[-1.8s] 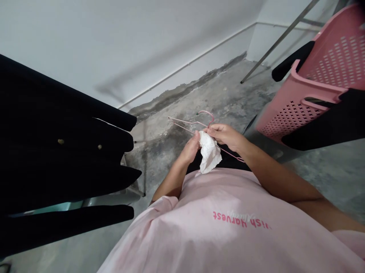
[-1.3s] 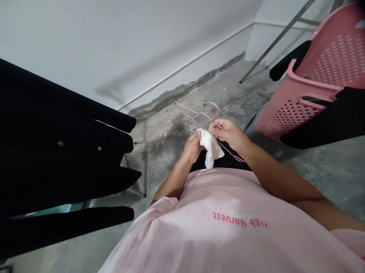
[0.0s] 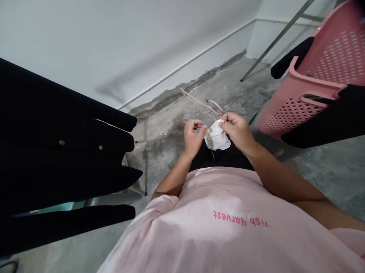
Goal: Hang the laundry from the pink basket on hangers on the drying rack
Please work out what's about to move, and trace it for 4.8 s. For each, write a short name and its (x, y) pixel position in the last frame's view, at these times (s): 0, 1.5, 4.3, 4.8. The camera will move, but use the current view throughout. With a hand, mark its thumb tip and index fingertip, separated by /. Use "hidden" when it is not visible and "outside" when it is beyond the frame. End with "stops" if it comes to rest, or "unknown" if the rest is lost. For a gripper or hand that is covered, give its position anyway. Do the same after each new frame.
pink wire hanger: (213, 112) (237, 103) (230, 121) (250, 111)
white textured top: (217, 137) (229, 140) (200, 138) (210, 136)
left hand: (206, 126)/(204, 126) (213, 126)/(212, 122) (180, 118)/(185, 115) (167, 120)/(168, 119)
right hand: (218, 124)/(223, 126) (242, 121)/(244, 122) (249, 118)/(242, 121) unknown

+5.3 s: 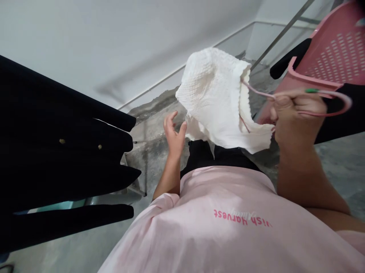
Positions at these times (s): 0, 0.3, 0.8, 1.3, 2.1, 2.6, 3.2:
pink wire hanger: (273, 99) (271, 108) (257, 119) (242, 123) (258, 111) (272, 101) (264, 100)
white textured top: (217, 99) (220, 118) (234, 131) (217, 135) (227, 130) (235, 126) (238, 132)
left hand: (188, 122)/(180, 113) (197, 127)/(194, 121) (210, 133)/(207, 125) (177, 120)/(180, 126) (191, 128)/(192, 129) (229, 152)/(231, 156) (237, 157)/(224, 159)
right hand: (271, 101)/(265, 110) (264, 107)/(264, 99) (243, 115)/(237, 107) (236, 126)/(226, 126) unknown

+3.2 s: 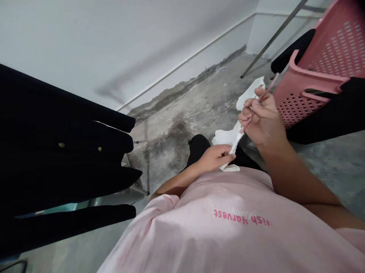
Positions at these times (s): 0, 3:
white textured top: (237, 130) (31, 134)
left hand: (236, 156)/(223, 158) (199, 137)/(200, 141)
right hand: (248, 103)/(252, 91) (200, 131)/(201, 130)

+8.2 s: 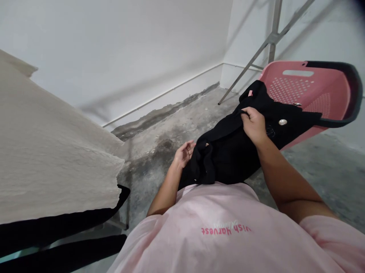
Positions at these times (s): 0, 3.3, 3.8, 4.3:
black buttoned cardigan with sparkly trim: (240, 140) (205, 157) (195, 165) (193, 165)
left hand: (189, 140)/(194, 142) (180, 133)/(187, 135) (170, 143)/(171, 141) (161, 147)/(168, 134)
right hand: (242, 114)/(236, 113) (248, 135)/(243, 128) unknown

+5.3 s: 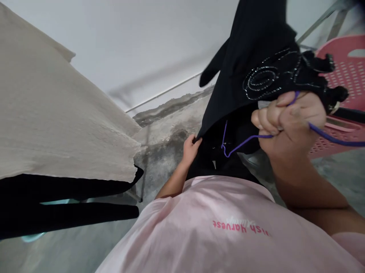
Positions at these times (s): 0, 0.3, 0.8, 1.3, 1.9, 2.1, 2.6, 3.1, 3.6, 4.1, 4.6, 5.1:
black buttoned cardigan with sparkly trim: (251, 83) (244, 96) (228, 134) (214, 145) (215, 144) (220, 144) (227, 147) (223, 152) (218, 153) (217, 155) (222, 157) (222, 159)
purple wire hanger: (273, 135) (264, 118) (251, 94) (227, 105) (244, 101) (246, 101) (244, 105) (243, 115) (237, 115) (237, 116) (236, 127) (236, 130)
left hand: (201, 139)/(200, 140) (186, 155)/(192, 157) (212, 163)/(203, 144) (192, 155)/(197, 156) (185, 125)/(187, 129) (194, 143)/(193, 146) (212, 162)/(208, 161) (206, 160)/(192, 160) (206, 161)/(198, 160) (204, 159)/(195, 158) (204, 146)/(197, 148) (197, 145)/(191, 148)
right hand: (290, 105)/(282, 107) (266, 87)/(271, 94) (251, 76)/(252, 88) (218, 100)/(226, 103) (234, 99)/(238, 102) (236, 96)/(241, 100) (238, 109)/(235, 106) (218, 136)/(223, 134) (213, 137)/(211, 141) (214, 142)/(208, 134) (210, 139)/(207, 145) (208, 144)/(204, 149)

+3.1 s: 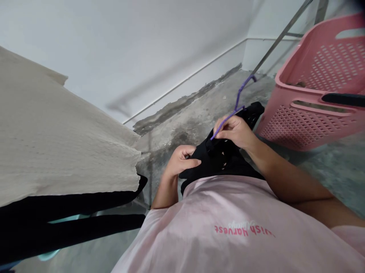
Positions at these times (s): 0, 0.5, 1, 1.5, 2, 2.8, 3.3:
black buttoned cardigan with sparkly trim: (220, 152) (215, 153) (215, 155) (219, 156) (220, 158) (223, 152) (196, 136)
purple wire hanger: (234, 113) (230, 113) (229, 114) (229, 125) (230, 128) (238, 117) (157, 87)
left hand: (203, 162)/(190, 163) (203, 162)/(196, 163) (203, 161)/(194, 161) (201, 147)/(195, 151) (195, 147)/(189, 151) (204, 160)/(197, 161) (148, 155)/(153, 142)
right hand: (212, 137)/(218, 133) (209, 138)/(208, 141) (210, 142)/(203, 135) (205, 140)/(204, 146) (204, 146)/(201, 150) (213, 133)/(211, 139) (215, 130)/(209, 131)

